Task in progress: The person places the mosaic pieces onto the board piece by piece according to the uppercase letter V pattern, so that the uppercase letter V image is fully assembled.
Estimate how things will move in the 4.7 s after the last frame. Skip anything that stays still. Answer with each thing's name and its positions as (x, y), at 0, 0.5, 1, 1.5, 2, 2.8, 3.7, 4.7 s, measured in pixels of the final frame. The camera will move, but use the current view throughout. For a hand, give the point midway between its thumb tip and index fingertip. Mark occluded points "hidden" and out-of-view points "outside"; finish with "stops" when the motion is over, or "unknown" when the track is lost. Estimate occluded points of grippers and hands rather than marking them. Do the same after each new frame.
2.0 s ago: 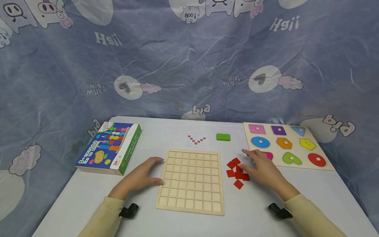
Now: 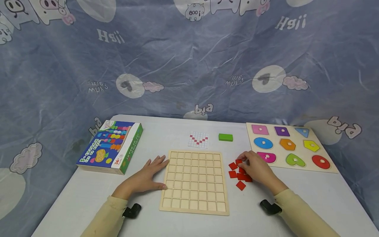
red square mosaic tile: (239, 162) (239, 161) (240, 162) (240, 162) (236, 164) (227, 171) (209, 186) (195, 194)
right hand: (243, 164) (243, 164) (243, 163) (244, 162) (242, 163) (232, 170) (214, 185) (199, 193)

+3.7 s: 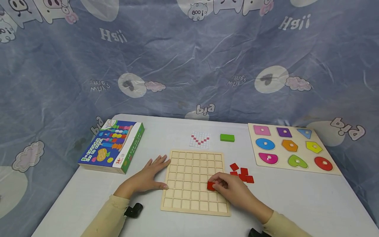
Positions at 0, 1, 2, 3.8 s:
red square mosaic tile: (211, 186) (196, 194) stops
right hand: (215, 186) (201, 194) (198, 196) (226, 183)

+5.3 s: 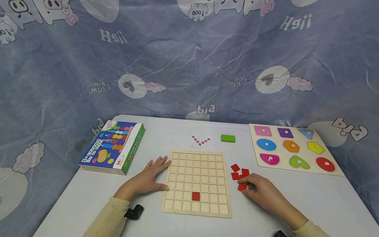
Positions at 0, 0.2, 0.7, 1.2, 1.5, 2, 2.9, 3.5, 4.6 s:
red square mosaic tile: (242, 187) (242, 187) (242, 188) (240, 187) (237, 185) (231, 183) (218, 183) (206, 184) (188, 186)
right hand: (245, 189) (245, 189) (244, 190) (243, 188) (241, 185) (235, 183) (223, 183) (211, 185) (194, 186)

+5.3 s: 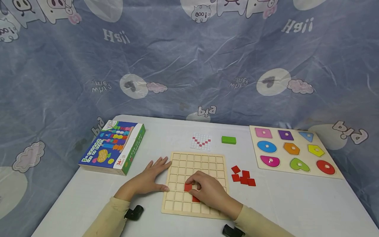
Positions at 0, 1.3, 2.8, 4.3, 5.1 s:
right hand: (192, 188) (197, 186) (235, 178) (238, 181) (238, 181)

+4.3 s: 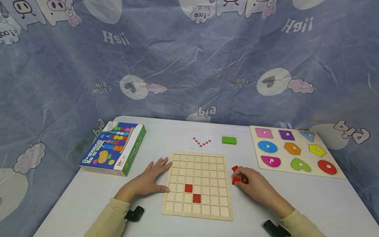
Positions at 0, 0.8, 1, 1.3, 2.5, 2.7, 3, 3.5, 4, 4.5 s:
red square mosaic tile: (236, 181) (235, 181) (234, 180) (232, 179) (213, 177) (208, 178) (202, 177) (192, 178) (185, 179) (183, 179)
right hand: (238, 182) (238, 182) (238, 181) (236, 179) (217, 177) (212, 177) (206, 177) (196, 178) (190, 178) (187, 178)

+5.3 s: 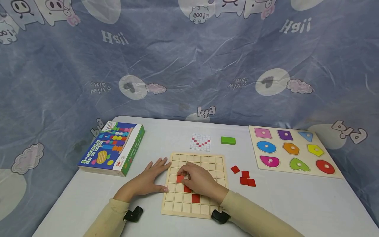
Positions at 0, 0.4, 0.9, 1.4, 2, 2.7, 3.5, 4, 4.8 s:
right hand: (185, 179) (184, 179) (184, 178) (188, 178) (200, 179) (221, 176) (237, 169) (237, 170) (235, 173)

